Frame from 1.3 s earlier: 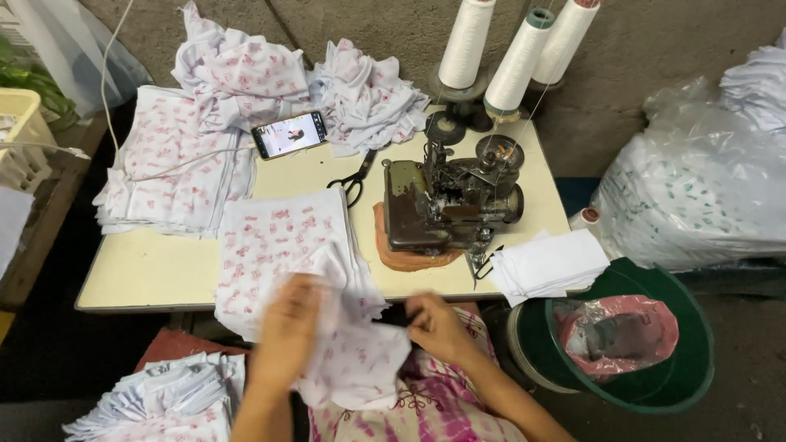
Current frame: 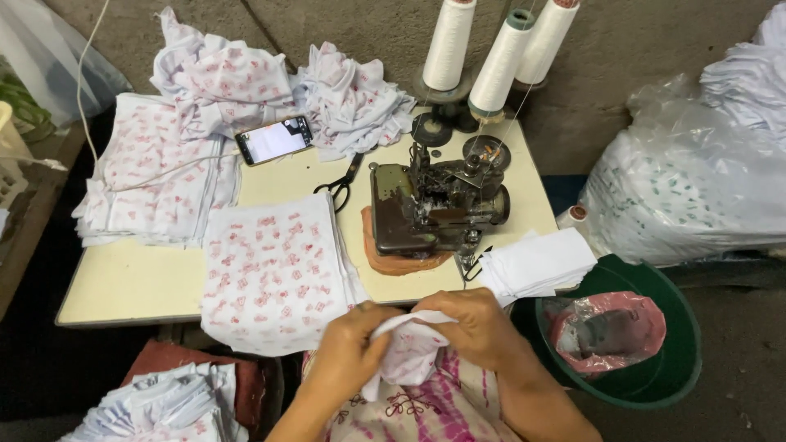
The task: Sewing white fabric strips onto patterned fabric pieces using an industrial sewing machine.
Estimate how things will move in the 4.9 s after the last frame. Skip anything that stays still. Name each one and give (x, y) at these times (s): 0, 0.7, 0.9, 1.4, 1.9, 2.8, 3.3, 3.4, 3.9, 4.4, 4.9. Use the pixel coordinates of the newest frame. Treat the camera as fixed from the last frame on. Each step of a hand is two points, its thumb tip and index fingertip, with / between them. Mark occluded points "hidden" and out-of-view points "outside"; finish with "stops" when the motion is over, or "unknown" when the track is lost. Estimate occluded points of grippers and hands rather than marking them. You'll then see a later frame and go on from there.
pink-patterned white fabric piece: (405, 350) (330, 295) (349, 273) (334, 274) (343, 280) stops
white fabric strip: (543, 259) (543, 259) (543, 259) (543, 259) (543, 259) (543, 259) (554, 256) (550, 252) (548, 258) (517, 271) (404, 266)
left hand: (384, 332)/(406, 316) (263, 241)/(265, 222) (408, 189)/(395, 191) (417, 239)/(413, 238) (436, 269)/(423, 233) (450, 266)/(429, 231) (493, 268)/(493, 256) (504, 263)/(498, 249) (494, 266)/(507, 263) (513, 307)/(496, 242) (397, 244)/(396, 244)
right hand: (416, 327)/(411, 313) (429, 320)/(425, 311) (430, 319)/(416, 304) (397, 318)/(391, 317) (406, 328)/(401, 323) (474, 283)/(471, 282) (512, 263)/(513, 261) (512, 263)/(514, 261) (594, 241)/(591, 249) (519, 270)/(514, 251) (411, 298)/(409, 271)

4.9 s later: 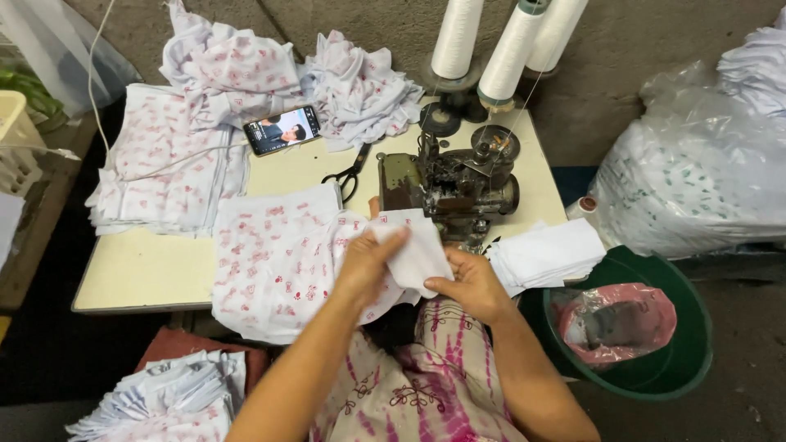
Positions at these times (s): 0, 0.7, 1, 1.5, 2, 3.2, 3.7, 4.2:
pink-patterned white fabric piece: (332, 268) (332, 268) (332, 268) (332, 268) (332, 268) (354, 262) (353, 260) (351, 254)
white fabric strip: (418, 252) (425, 278) (428, 271) (422, 256) (433, 273) (430, 280) (421, 259) (417, 244)
left hand: (409, 231)/(408, 231) (394, 216)/(393, 225) (407, 227)/(394, 221) (395, 201)/(393, 195) (415, 215)/(413, 202) (420, 257)/(436, 234) (423, 251)/(431, 239) (425, 242)/(433, 228)
right hand: (423, 285)/(420, 259) (459, 333)/(431, 310) (440, 327)/(429, 318) (446, 317)/(441, 315) (438, 334)/(436, 341) (429, 335)/(428, 321) (442, 263)/(431, 258) (439, 250)/(429, 242)

